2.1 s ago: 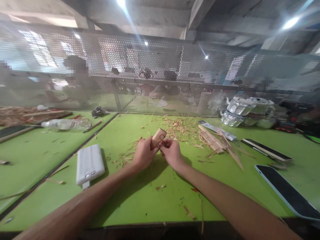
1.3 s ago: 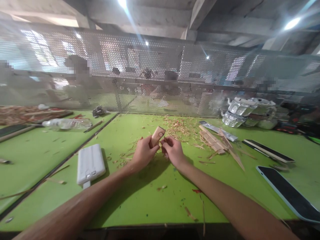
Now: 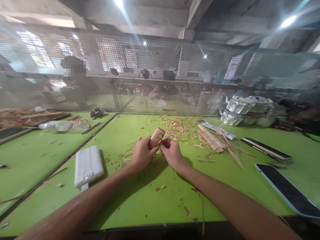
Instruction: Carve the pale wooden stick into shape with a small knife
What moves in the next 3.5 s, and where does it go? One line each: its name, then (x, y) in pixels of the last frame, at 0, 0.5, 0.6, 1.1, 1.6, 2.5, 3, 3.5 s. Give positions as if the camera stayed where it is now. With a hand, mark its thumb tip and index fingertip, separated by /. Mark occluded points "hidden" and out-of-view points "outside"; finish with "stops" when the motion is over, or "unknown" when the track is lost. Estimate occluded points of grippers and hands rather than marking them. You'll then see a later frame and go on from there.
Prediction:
small carving knife: (162, 141) (162, 141) (163, 141) (182, 131) (163, 135) (161, 134) (161, 137) (163, 134)
right hand: (157, 142)/(160, 147) (157, 144)/(161, 148) (159, 143)/(162, 146) (176, 127)/(179, 132) (161, 138)/(159, 139) (164, 138)/(159, 135) (162, 139)/(161, 135) (163, 136)/(163, 133)

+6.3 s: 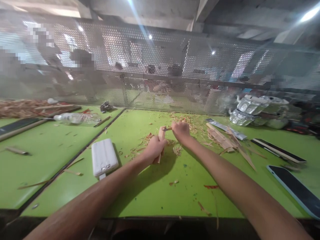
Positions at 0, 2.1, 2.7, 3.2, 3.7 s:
pale wooden stick: (162, 138) (171, 145) (163, 138) (159, 138) (171, 143)
small carving knife: (170, 129) (181, 118) (170, 133) (165, 129) (181, 122)
left hand: (164, 142)/(164, 143) (171, 146)/(168, 144) (172, 142)/(165, 143) (165, 142)/(162, 140) (173, 148)/(169, 147)
right hand: (176, 126)/(175, 128) (182, 122)/(182, 123) (173, 131)/(173, 135) (170, 126)/(170, 131) (185, 126)/(186, 128)

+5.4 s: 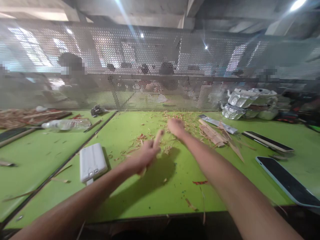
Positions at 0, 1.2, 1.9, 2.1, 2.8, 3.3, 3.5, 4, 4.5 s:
small carving knife: hidden (171, 132) (168, 130) (165, 128) (170, 129) (170, 132) (170, 131) (175, 128) (171, 132)
left hand: (164, 156)/(162, 154) (162, 149)/(160, 147) (160, 148)/(159, 147) (159, 145)/(158, 145) (162, 147)/(160, 146) (157, 147)/(156, 147) (159, 150)/(159, 151) (158, 148)/(156, 148) (159, 150)/(156, 149)
right hand: (173, 124)/(175, 127) (174, 132)/(174, 139) (173, 127)/(172, 130) (170, 124)/(170, 128) (172, 130)/(173, 137) (176, 130)/(175, 134) (177, 128)/(176, 131) (179, 129)/(179, 135) (177, 129)/(177, 133)

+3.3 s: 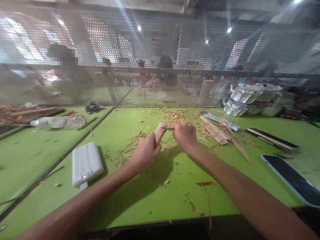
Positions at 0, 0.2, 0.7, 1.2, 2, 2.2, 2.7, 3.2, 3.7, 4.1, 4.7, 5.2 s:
pale wooden stick: (158, 135) (158, 137) (159, 135) (160, 137) (159, 136) (159, 136) (158, 137) (163, 140) (159, 137) (160, 140) (162, 138) (160, 143)
small carving knife: (170, 129) (170, 128) (176, 124) (171, 129) (183, 118) (172, 125) (170, 127) (186, 119) (171, 129) (171, 129) (185, 119) (167, 131)
left hand: (156, 145)/(156, 145) (158, 149)/(159, 149) (157, 146)/(155, 146) (158, 148)/(156, 147) (163, 148)/(161, 147) (162, 146)/(160, 144) (162, 146)/(160, 145) (168, 152)/(167, 151) (161, 147)/(160, 145) (163, 149)/(162, 148) (168, 152)/(167, 151) (169, 148)/(163, 149)
right hand: (177, 126)/(175, 131) (178, 125)/(177, 128) (180, 126)/(179, 132) (177, 126)/(177, 130) (185, 122)/(185, 126) (175, 127)/(176, 133) (178, 125)/(177, 130) (189, 122)/(190, 125) (174, 130)/(176, 133) (178, 127)/(177, 132) (188, 122)/(188, 125) (170, 132)/(170, 136)

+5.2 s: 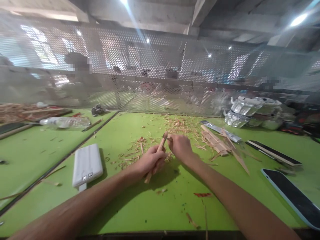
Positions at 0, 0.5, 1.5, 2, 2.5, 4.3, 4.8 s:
pale wooden stick: (159, 149) (159, 149) (159, 147) (153, 141) (151, 148) hidden (165, 145)
small carving knife: (167, 138) (168, 138) (167, 136) hidden hidden (172, 137) (174, 136)
left hand: (168, 155)/(162, 155) (167, 156)/(160, 157) (165, 153)/(155, 151) (160, 144)/(148, 144) (159, 156)/(149, 158) unknown
right hand: (171, 139)/(170, 143) (172, 134)/(172, 137) (175, 133)/(174, 136) unknown

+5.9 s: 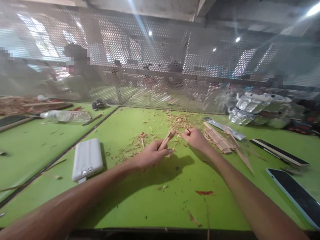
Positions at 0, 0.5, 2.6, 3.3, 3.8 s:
pale wooden stick: (165, 143) (160, 133) (160, 133) (156, 142) (156, 146)
small carving knife: (188, 130) (179, 132) (200, 121) (176, 131) (167, 137)
left hand: (173, 151)/(167, 152) (164, 141)/(162, 136) (166, 142)/(165, 142) (158, 127)/(162, 125) (164, 129)/(168, 130)
right hand: (183, 134)/(190, 139) (177, 134)/(179, 136) (202, 117)/(199, 125) (177, 133)/(174, 139) (169, 139)/(168, 139)

